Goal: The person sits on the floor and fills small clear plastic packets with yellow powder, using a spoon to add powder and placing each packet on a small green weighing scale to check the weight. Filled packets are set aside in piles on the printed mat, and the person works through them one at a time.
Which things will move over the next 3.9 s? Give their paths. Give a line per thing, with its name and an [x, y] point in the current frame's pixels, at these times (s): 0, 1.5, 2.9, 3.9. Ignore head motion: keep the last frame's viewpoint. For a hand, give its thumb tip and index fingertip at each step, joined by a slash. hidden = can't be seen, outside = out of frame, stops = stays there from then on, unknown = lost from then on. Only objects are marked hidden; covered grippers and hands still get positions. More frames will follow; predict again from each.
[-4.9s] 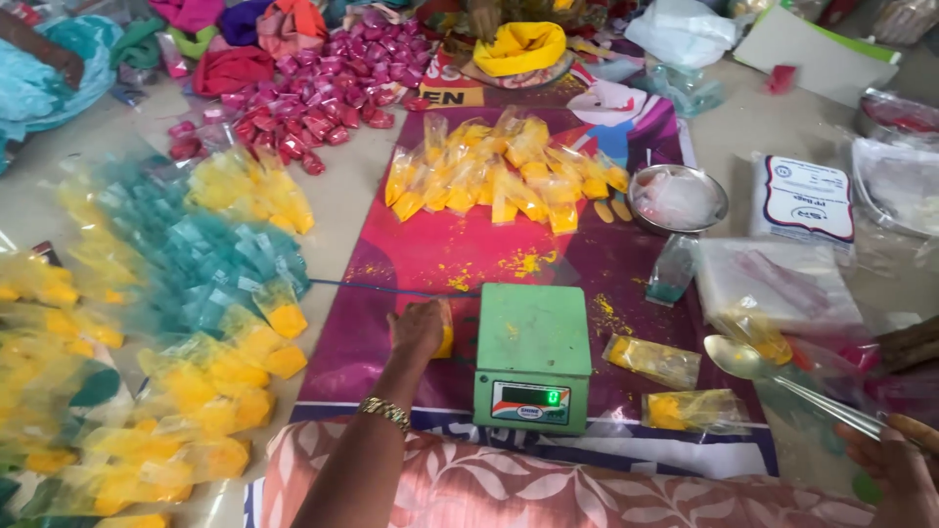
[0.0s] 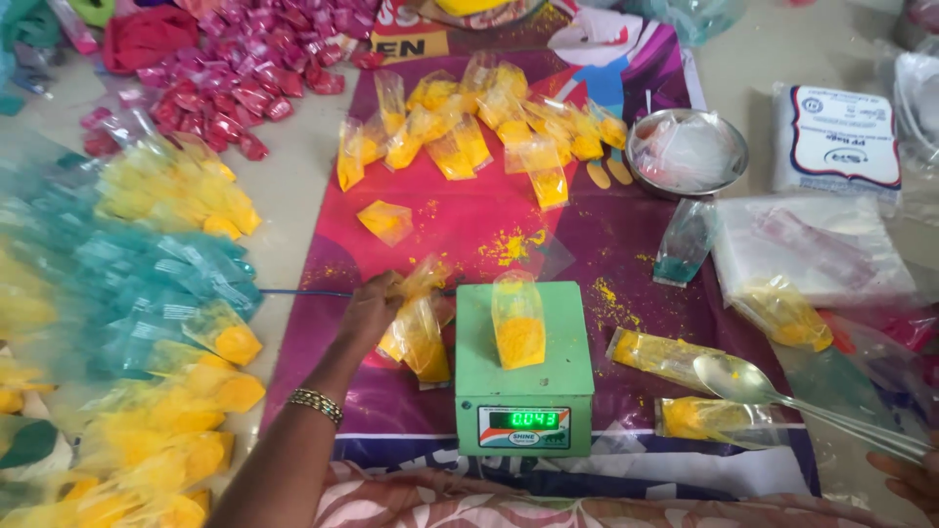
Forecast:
steel spoon: [792, 403] [844, 414] [869, 424] [752, 369]
clear packet of yellow powder: [393, 340] [388, 373] [381, 351] [371, 332]
clear packet of yellow powder: [423, 277] [409, 300] stops
left hand: [402, 296]/[399, 281] [381, 353]/[371, 341] [378, 350]/[369, 346] [419, 341]/[413, 330]
right hand: [925, 452]/[914, 432] outside outside [916, 439]/[906, 403]

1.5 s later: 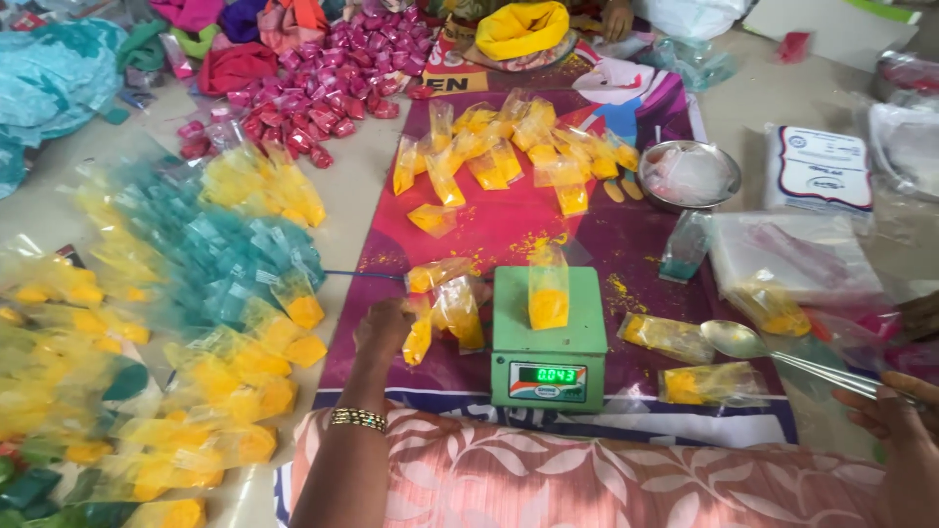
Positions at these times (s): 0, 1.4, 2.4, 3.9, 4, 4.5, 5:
steel spoon: [792, 361] [804, 356] [700, 281] [537, 286] [544, 286] [590, 269] [837, 367]
clear packet of yellow powder: [549, 293] [549, 293] [549, 293] [528, 304] [529, 305] [526, 303] [535, 293]
clear packet of yellow powder: [417, 336] [411, 318] [407, 295] stops
left hand: [413, 315]/[404, 307] [410, 316]/[401, 314] [450, 298]/[445, 289] [526, 336]/[510, 309] [526, 335]/[510, 308] [519, 330]/[509, 305] [506, 320]/[495, 306]
right hand: [892, 387]/[886, 386] [906, 390]/[901, 384] [800, 312]/[795, 291] [566, 266]/[553, 252] [581, 265]/[569, 252] [664, 262]/[654, 250] outside

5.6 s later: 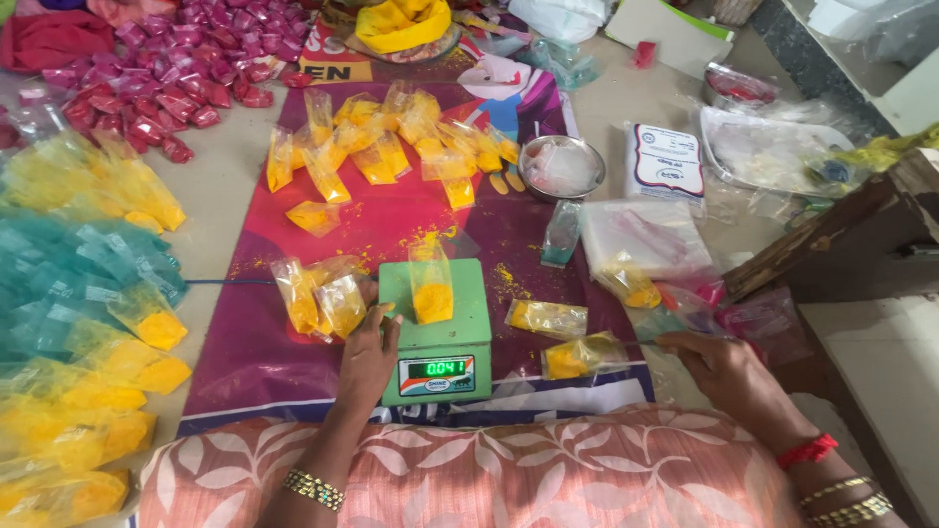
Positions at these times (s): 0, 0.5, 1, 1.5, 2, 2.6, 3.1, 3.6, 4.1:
steel spoon: [687, 326] [688, 319] [662, 313] [656, 310] [647, 313] [433, 233] [415, 258] [431, 267] [499, 244]
clear packet of yellow powder: [431, 287] [431, 287] [431, 287] [431, 287] [431, 287] [432, 287] [426, 286] [432, 289] outside
left hand: [398, 320]/[390, 307] [389, 311]/[382, 298] [386, 308]/[378, 292] [402, 262]/[394, 243] [405, 273]/[393, 252] [427, 311]/[401, 270] [431, 315]/[408, 276] [429, 316]/[408, 278] [417, 317]/[395, 275]
right hand: [679, 357]/[661, 336] [781, 344]/[772, 335] [736, 356]/[735, 346] [726, 352]/[725, 341] [723, 346]/[721, 337] [474, 206]/[463, 186] [442, 239]/[426, 221] [462, 240]/[451, 229] [570, 235]/[562, 223]

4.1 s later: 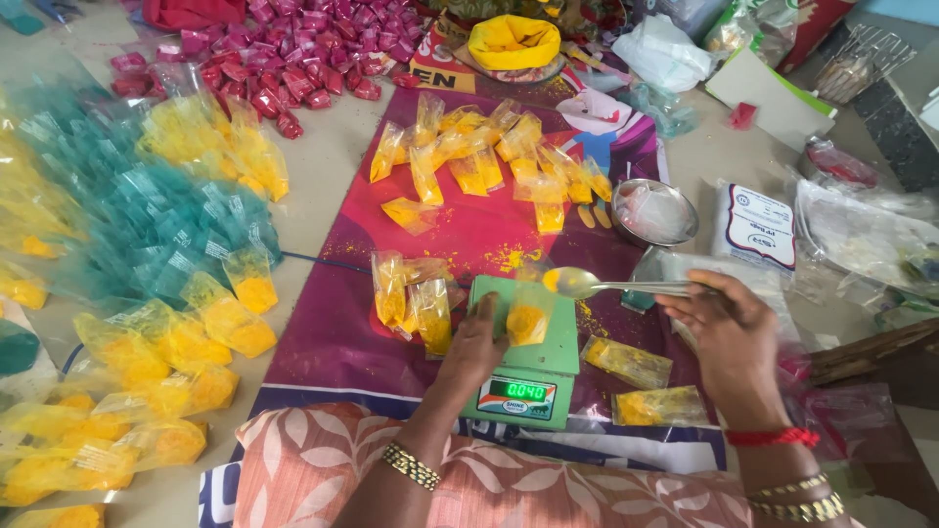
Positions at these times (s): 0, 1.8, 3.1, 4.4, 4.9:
steel spoon: [616, 286] [719, 343] [699, 359] [734, 351] [814, 414]
clear packet of yellow powder: [389, 293] [409, 298] [376, 312] [528, 291] [565, 315]
left hand: [507, 337]/[494, 293] [413, 264]/[406, 254] [371, 336]/[365, 305] [523, 294]/[518, 294] [562, 324]/[563, 300]
right hand: [698, 292]/[689, 278] [797, 389]/[776, 382] [752, 391]/[749, 395] [824, 386]/[821, 372] [906, 447]/[897, 430]

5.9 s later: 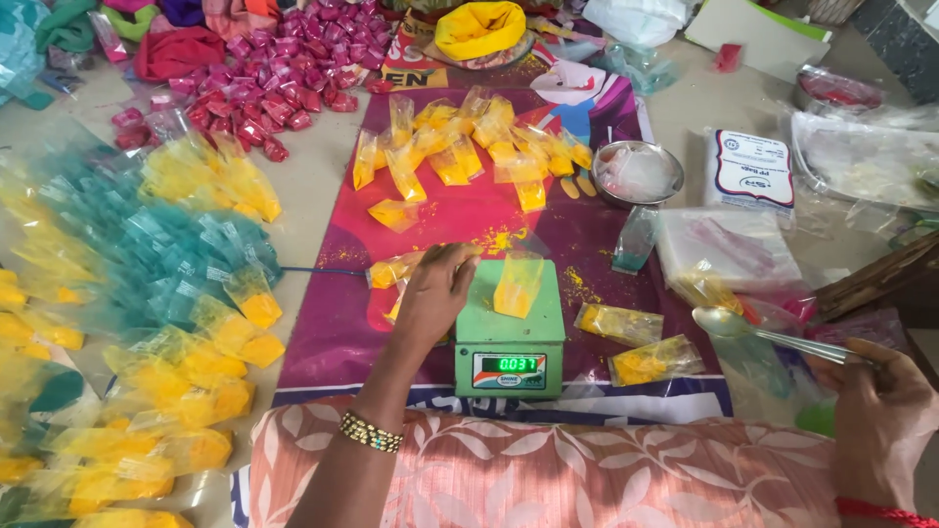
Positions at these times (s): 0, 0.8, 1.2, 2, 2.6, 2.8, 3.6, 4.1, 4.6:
steel spoon: [766, 336] [758, 341] [698, 343] [701, 346] [715, 347] [711, 336] [740, 326] [748, 319] [699, 335]
open part-filled packet of yellow powder: [651, 362] [651, 362] [651, 362] [639, 362] [642, 358] [637, 353] [634, 342] [642, 350] [651, 358]
left hand: [474, 263]/[473, 254] [411, 279]/[410, 271] [569, 364]/[572, 360] [611, 384]/[606, 341] [613, 375]/[607, 344] [611, 373]/[605, 345] [614, 372]/[602, 334] [657, 327]/[658, 326] [656, 342]/[673, 340]
right hand: [853, 361]/[845, 352] [840, 354]/[833, 345] [750, 337]/[742, 320] [756, 334]/[746, 319] [780, 342]/[768, 329] [783, 335]/[767, 325] [807, 329]/[795, 319] [823, 327]/[810, 315] [752, 330]/[737, 315]

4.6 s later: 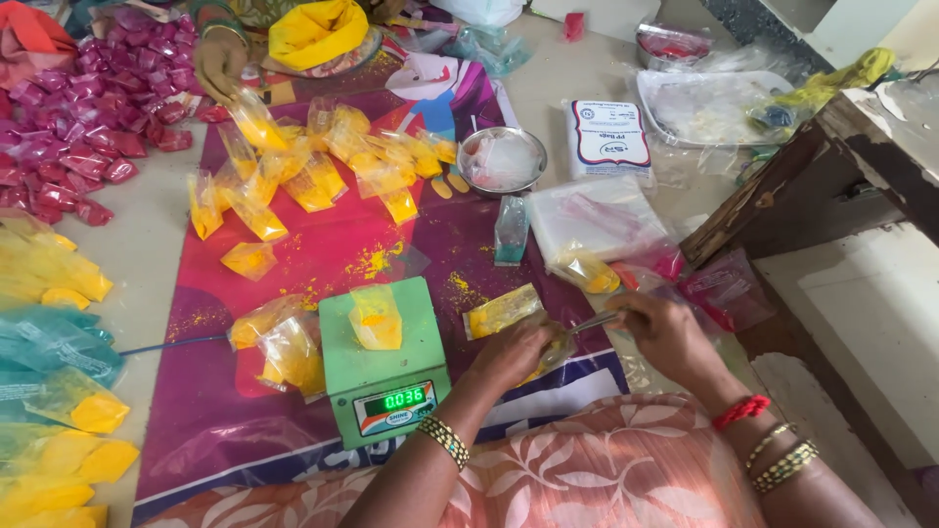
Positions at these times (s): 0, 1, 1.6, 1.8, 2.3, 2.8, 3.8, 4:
steel spoon: [584, 327] [584, 334] [611, 303] [527, 303] [420, 289] [363, 326] [611, 290] [607, 293]
left hand: [548, 341]/[564, 335] [524, 386]/[507, 344] [483, 407]/[484, 376] [375, 376]/[367, 359] [364, 375]/[345, 353] [354, 369]/[337, 349] [352, 368]/[348, 353] [352, 368]/[350, 354]
right hand: [630, 314]/[616, 300] [626, 321]/[613, 313] [704, 311]/[690, 303] [624, 308]/[611, 295] [495, 271]/[485, 261] [412, 332]/[380, 317] [698, 324]/[690, 308] [693, 323]/[687, 310]

